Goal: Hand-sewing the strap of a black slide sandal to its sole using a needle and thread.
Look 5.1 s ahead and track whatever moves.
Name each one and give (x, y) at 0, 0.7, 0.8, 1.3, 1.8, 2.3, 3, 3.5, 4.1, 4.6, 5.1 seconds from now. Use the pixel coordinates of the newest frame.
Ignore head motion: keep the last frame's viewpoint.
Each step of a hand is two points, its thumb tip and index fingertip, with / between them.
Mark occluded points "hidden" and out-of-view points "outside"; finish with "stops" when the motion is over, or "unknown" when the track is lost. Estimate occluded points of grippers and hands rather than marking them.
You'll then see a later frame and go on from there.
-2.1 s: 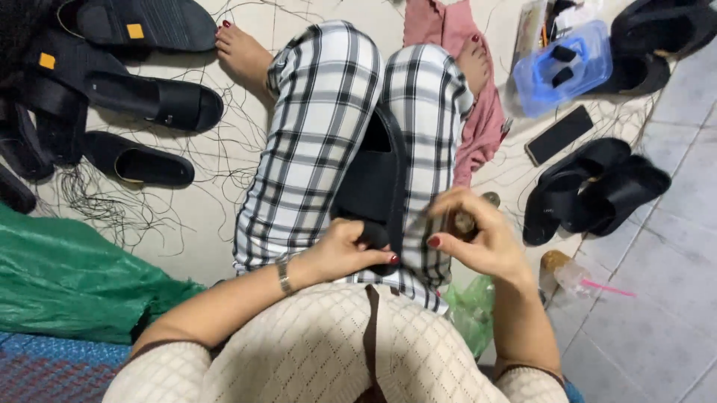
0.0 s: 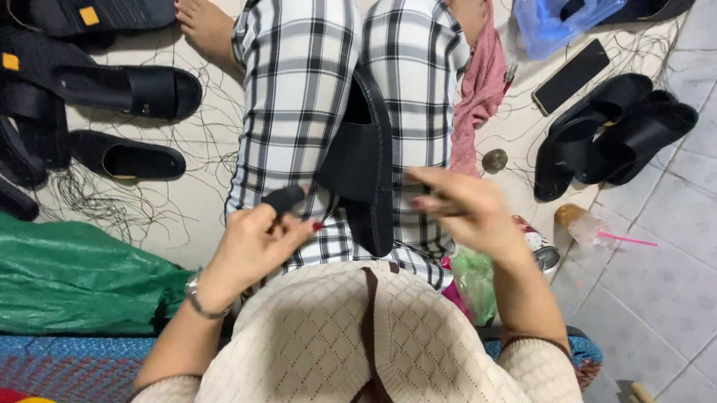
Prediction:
black slide sandal with stitched edge: (363, 162) (363, 162) (363, 162) (363, 162) (363, 162) (363, 174) (370, 175) (368, 169) (358, 168) (356, 149) (360, 165)
wooden-handled sewing awl: (446, 206) (430, 194) (426, 189) (418, 187) (423, 193) (414, 191) (418, 209) (408, 199) (400, 202) (426, 204) (456, 206)
black sewing thread: (325, 210) (328, 216) (326, 217) (326, 217) hidden hidden hidden hidden (325, 220) (314, 217) (301, 215)
left hand: (319, 225)/(301, 229) (328, 240)/(303, 254) (327, 245)/(299, 265) (322, 253)/(294, 273) (317, 211)/(268, 134) (374, 222)/(355, 142) (386, 219)/(366, 148) (385, 216)/(362, 150) (315, 239)/(295, 246) (345, 186)/(340, 183) (285, 221)/(275, 206)
right hand: (436, 202)/(427, 183) (398, 180)/(401, 187) (394, 181)/(397, 188) (389, 181)/(389, 186) (428, 202)/(391, 183) (419, 197)/(386, 182) (424, 217)/(395, 178) (421, 213)/(388, 184) (401, 208)/(388, 194) (396, 168)/(399, 163) (449, 214)/(434, 208)

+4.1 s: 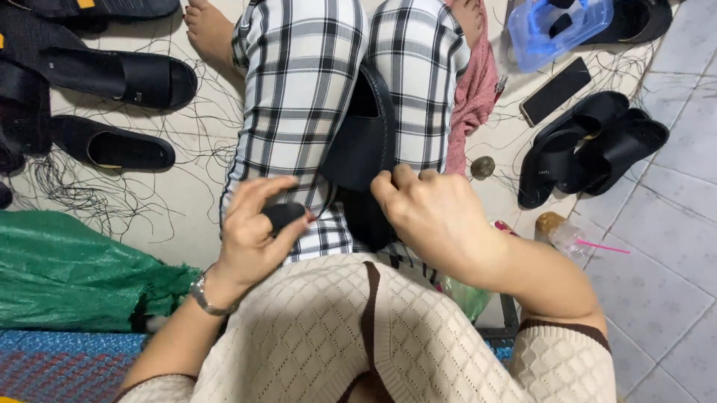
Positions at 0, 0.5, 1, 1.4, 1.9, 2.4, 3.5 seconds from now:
black slide sandal with stitched edge: (363, 152) (361, 134) (364, 149) (364, 149) (364, 149) (364, 149) (368, 144)
wooden-handled sewing awl: (403, 188) (430, 190) (460, 191) (452, 212) (690, 195) (497, 169) (416, 185)
black sewing thread: (326, 204) (315, 200) (303, 197) (313, 196) (273, 186) (334, 192) hidden
left hand: (314, 222)/(294, 229) (346, 173)/(341, 169) (282, 205)/(273, 190) (295, 197)/(288, 178) (207, 190)/(195, 183) (321, 199)/(314, 187) (367, 233)/(335, 237)
right hand: (403, 194)/(391, 180) (401, 154)/(403, 149) (453, 198)/(438, 192) (432, 215)/(426, 211) (605, 168)/(594, 164) (519, 135)/(503, 124) (395, 174)/(406, 147)

